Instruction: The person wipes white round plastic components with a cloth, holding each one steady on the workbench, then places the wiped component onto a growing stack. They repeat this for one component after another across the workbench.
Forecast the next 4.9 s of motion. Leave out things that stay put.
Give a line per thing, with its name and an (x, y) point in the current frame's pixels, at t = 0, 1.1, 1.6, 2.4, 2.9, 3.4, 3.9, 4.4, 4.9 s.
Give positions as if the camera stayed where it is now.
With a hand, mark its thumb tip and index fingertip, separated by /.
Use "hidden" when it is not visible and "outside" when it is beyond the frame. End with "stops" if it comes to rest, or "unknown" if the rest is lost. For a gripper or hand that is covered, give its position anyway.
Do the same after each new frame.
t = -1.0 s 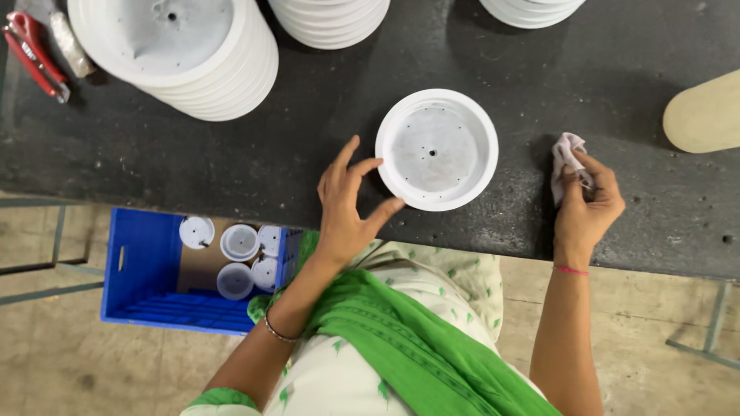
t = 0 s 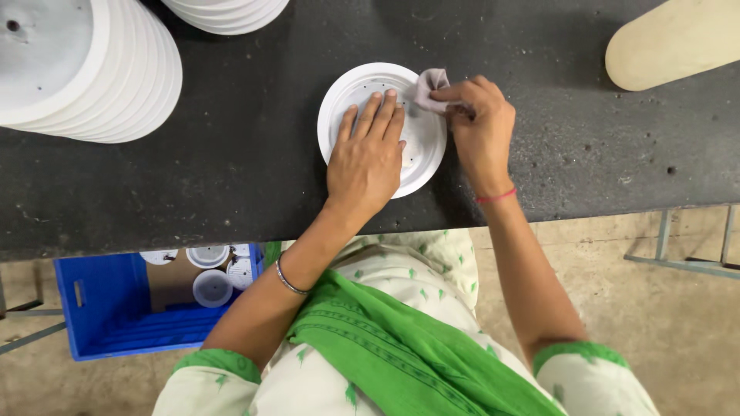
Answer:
white round plastic component: (383, 129) (390, 130) (397, 124) (393, 138) (400, 126) (396, 126) (393, 129) (398, 132) (399, 132)
small pale wiping cloth: (434, 91) (357, 57) (317, 95) (330, 160) (338, 172) (388, 195) (443, 92) (384, 226) (557, 135)
left hand: (404, 146)/(399, 109) (415, 149)/(408, 126) (411, 147)/(406, 127) (352, 73)/(352, 80) (411, 84)/(376, 105) (409, 118)/(382, 112) (410, 122)/(385, 95) (353, 104)/(347, 76) (324, 152)/(298, 120)
right hand: (459, 117)/(439, 101) (353, 71)/(348, 64) (334, 101)/(324, 99) (350, 162)/(324, 161) (356, 170)/(334, 170) (422, 212)/(398, 204) (468, 115)/(449, 104) (414, 240)/(399, 231) (556, 130)/(567, 125)

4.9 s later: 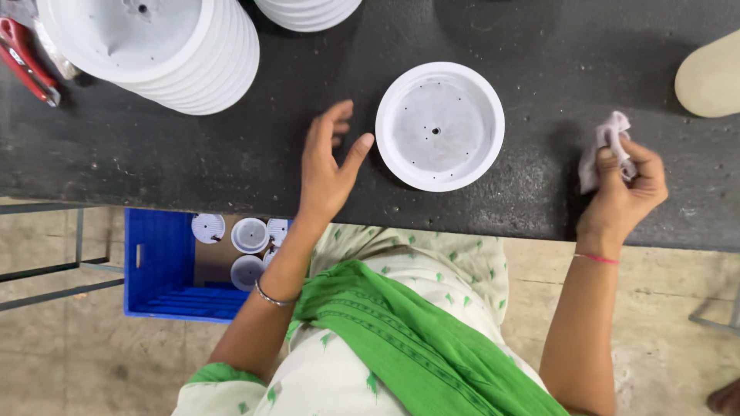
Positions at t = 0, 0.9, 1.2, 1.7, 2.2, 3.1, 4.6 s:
white round plastic component: (439, 127) (445, 125) (443, 127) (444, 131) (449, 135) outside outside
small pale wiping cloth: (606, 150) (597, 147) (597, 148) (594, 146) (598, 148) (603, 144) (582, 142)
left hand: (367, 138)/(347, 107) (379, 115)/(387, 124) (384, 136)/(385, 125) (386, 131)/(388, 116) (384, 131)/(395, 121) (87, 29)/(35, 0) outside
right hand: (605, 145)/(617, 141) (597, 142)/(609, 138) (595, 143)/(609, 137) (592, 143)/(606, 137) (596, 145)/(609, 139) (602, 144)/(611, 132) (580, 140)/(589, 130)

